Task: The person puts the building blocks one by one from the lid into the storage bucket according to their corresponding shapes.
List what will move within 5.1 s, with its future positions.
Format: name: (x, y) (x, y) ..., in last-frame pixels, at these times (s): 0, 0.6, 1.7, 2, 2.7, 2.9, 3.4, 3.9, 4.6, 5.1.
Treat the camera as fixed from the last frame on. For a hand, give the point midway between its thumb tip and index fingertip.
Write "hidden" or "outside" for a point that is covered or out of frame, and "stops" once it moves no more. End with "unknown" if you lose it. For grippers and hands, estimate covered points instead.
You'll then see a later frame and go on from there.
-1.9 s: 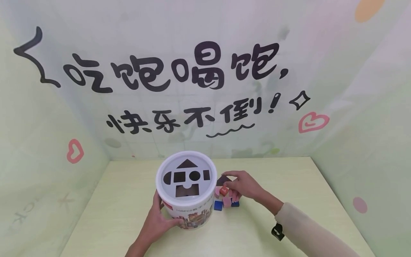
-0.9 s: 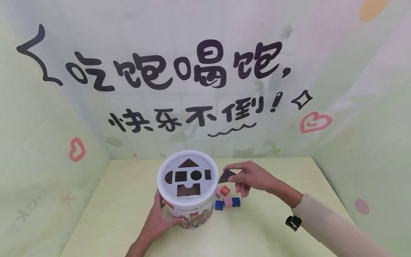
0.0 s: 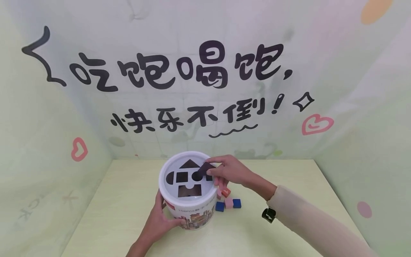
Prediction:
dark brown triangular block: (205, 168) (192, 164) hidden hidden hidden hidden hidden hidden hidden hidden
blue cube block: (237, 203) (237, 203) (237, 203) (237, 203) (237, 203) (237, 203) (237, 203) (236, 201) (239, 188) (240, 178)
right hand: (200, 169) (187, 165) (199, 160) (208, 157) (225, 177) (228, 185) (230, 197) (229, 202) (233, 190) (233, 180)

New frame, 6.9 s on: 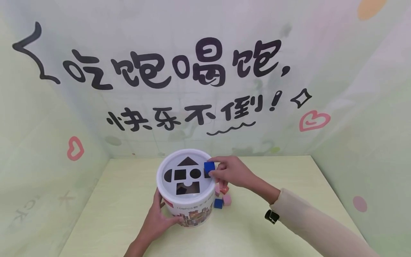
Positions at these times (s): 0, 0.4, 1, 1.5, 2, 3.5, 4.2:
blue cube block: (209, 167) (199, 168) (189, 171) (184, 172) (180, 173) hidden hidden
right hand: (202, 169) (191, 170) (181, 172) (177, 173) (172, 174) (210, 158) (219, 176)

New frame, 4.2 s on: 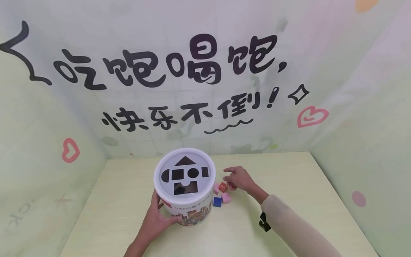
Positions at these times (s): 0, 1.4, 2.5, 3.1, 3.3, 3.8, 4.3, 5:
orange-red cube block: (223, 187) (223, 186) (225, 182) (222, 179) (220, 179) (219, 182) stops
right hand: (218, 175) (216, 187) (219, 184) (215, 180) (213, 181) (211, 184) stops

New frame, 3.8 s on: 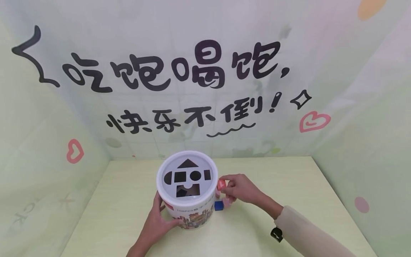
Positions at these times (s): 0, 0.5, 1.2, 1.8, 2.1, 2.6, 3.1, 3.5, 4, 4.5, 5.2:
orange-red cube block: (222, 184) (222, 185) (224, 186) (216, 182) (213, 175) (207, 175) (194, 175) (183, 176) (179, 175) hidden hidden
right hand: (213, 186) (214, 186) (215, 189) (207, 184) (205, 179) (199, 178) (186, 178) (176, 181) (171, 178) (175, 172) (198, 166)

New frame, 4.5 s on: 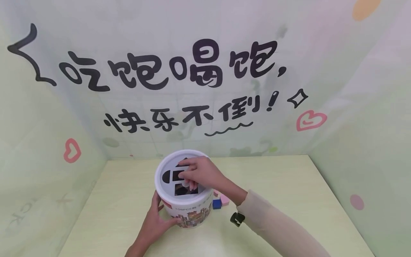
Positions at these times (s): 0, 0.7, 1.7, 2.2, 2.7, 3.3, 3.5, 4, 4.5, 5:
pink cube block: (225, 201) (225, 201) (225, 201) (225, 201) (225, 201) (224, 201) (224, 200) (224, 195) (221, 190) (219, 187)
right hand: (173, 171) (196, 165) (218, 184) (218, 197) (217, 201) (217, 202) (217, 202) (216, 196) (213, 192) (210, 189)

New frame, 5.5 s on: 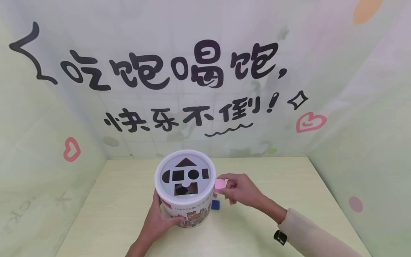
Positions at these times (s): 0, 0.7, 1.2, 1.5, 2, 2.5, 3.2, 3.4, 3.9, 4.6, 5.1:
pink cube block: (220, 184) (221, 189) (221, 185) (217, 179) (208, 178) (198, 176) (187, 175) (183, 174) (178, 172) hidden hidden
right hand: (211, 187) (211, 192) (211, 187) (209, 182) (200, 180) (190, 180) (178, 179) (175, 178) (171, 174) (180, 167) (197, 162)

